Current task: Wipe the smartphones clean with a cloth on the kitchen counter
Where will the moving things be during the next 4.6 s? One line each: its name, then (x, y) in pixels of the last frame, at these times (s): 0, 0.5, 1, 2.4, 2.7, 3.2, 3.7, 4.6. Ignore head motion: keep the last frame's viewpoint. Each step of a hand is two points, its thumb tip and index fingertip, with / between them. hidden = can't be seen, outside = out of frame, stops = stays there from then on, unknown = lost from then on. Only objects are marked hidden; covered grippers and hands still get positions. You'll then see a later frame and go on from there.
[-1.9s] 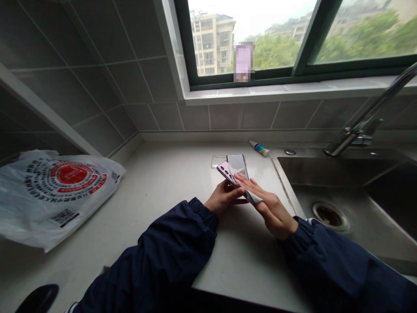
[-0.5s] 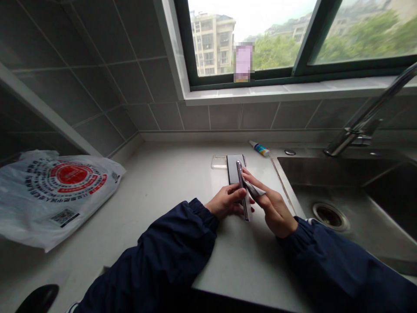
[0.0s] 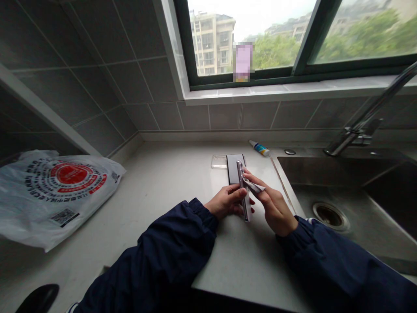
lilac smartphone: (243, 191) (246, 193) (247, 194) (243, 205) stops
small grey cleaning cloth: (252, 185) (254, 184) (253, 188) (250, 183) (259, 190) stops
left hand: (244, 191)/(251, 190) (248, 194)/(253, 191) (250, 198)/(256, 192) (241, 197)/(254, 207) (241, 196)/(251, 209) (242, 197)/(259, 207) (244, 203)/(258, 211) (238, 197)/(257, 211)
right hand: (257, 190)/(244, 175) (258, 187)/(246, 173) (262, 187)/(248, 175) (253, 201)/(253, 167) (267, 182)/(257, 170) (262, 178)/(256, 174) (258, 184)/(253, 171) (260, 180)/(256, 180)

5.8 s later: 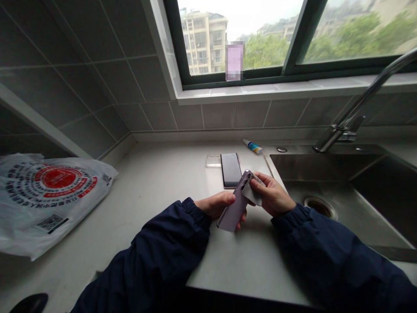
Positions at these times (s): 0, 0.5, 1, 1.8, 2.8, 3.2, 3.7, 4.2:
lilac smartphone: (235, 203) (233, 201) (232, 204) (235, 203) (221, 175) (230, 184) (231, 188) (229, 193)
small grey cleaning cloth: (251, 190) (251, 188) (250, 187) (252, 184) (251, 177) (257, 173) (235, 182) (232, 178)
left hand: (232, 195)/(249, 208) (229, 189)/(250, 206) (231, 190)/(252, 210) (231, 188)/(253, 208) (220, 170)/(224, 171) (217, 168)/(237, 167) (217, 169)/(240, 170) (215, 168)/(242, 174)
right hand: (249, 180)/(246, 180) (249, 180)/(244, 182) (252, 178)/(246, 171) (251, 176)/(249, 177) (255, 169)/(252, 170) (261, 168)/(258, 162) (231, 204)/(228, 176) (234, 201)/(226, 181)

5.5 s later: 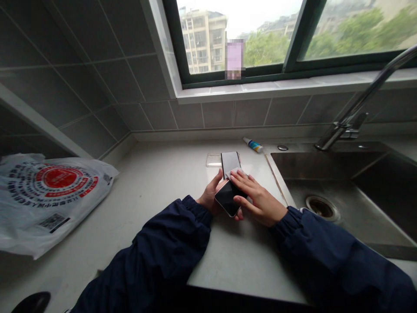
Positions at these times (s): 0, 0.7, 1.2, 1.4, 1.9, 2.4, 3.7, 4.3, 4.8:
right hand: (234, 198)/(228, 176) (234, 197)/(227, 176) (235, 194)/(228, 175) (235, 193)/(229, 173) (237, 189)/(232, 170) (233, 196)/(228, 174) (238, 188)/(231, 173) (238, 187)/(235, 171) (240, 186)/(236, 169)

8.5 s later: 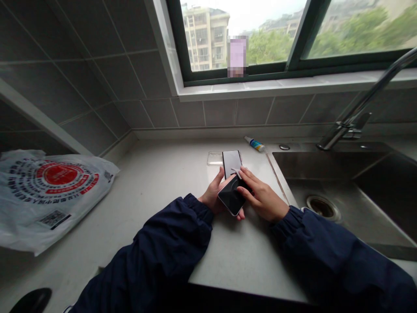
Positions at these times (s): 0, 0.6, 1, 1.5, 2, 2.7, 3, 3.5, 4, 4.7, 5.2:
small grey cleaning cloth: (237, 172) (237, 172) (237, 172) (233, 178) (229, 186) (237, 173) (239, 172) (241, 171) (237, 172) (233, 184) (231, 185)
left hand: (225, 167)/(251, 175) (225, 167)/(251, 174) (225, 167)/(251, 174) (224, 168)/(251, 175) (220, 166)/(245, 176) (223, 165)/(253, 175) (225, 166)/(251, 172) (225, 165)/(253, 173) (224, 165)/(251, 173) (222, 166)/(245, 173) (221, 167)/(243, 174)
right hand: (239, 188)/(236, 171) (239, 188)/(235, 170) (239, 188)/(235, 170) (235, 198)/(230, 174) (232, 216)/(221, 188) (240, 189)/(233, 174) (242, 186)/(236, 172) (242, 184)/(239, 170) (238, 191)/(234, 172) (235, 207)/(224, 184) (235, 206)/(223, 188)

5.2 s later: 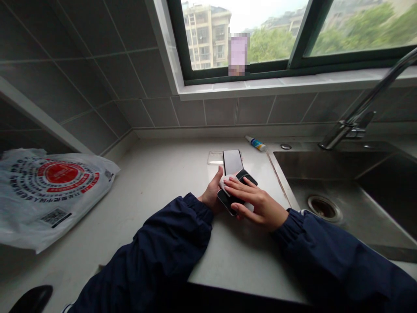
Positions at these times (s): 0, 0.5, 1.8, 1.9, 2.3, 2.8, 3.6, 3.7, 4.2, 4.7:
lilac smartphone: (237, 192) (234, 193) (234, 192) (234, 192) (235, 191) (237, 192) (232, 182) (229, 181) (229, 185) (230, 186)
small grey cleaning cloth: (231, 185) (230, 183) (239, 172) (239, 171) (239, 170) (240, 171) (222, 189) (225, 188) (241, 169) (236, 171)
left hand: (221, 166)/(243, 174) (222, 167)/(252, 185) (225, 166)/(251, 172) (224, 166)/(250, 171) (224, 165)/(251, 172) (223, 165)/(249, 170) (209, 165)/(238, 168) (207, 165)/(236, 166) (209, 165)/(239, 169) (224, 174)/(242, 172)
right hand: (234, 206)/(222, 187) (236, 198)/(224, 183) (243, 184)/(237, 172) (243, 184)/(237, 172) (243, 185)/(238, 171) (242, 186)/(237, 169) (233, 208)/(221, 200) (236, 203)/(224, 198) (246, 181)/(238, 172) (240, 188)/(232, 175)

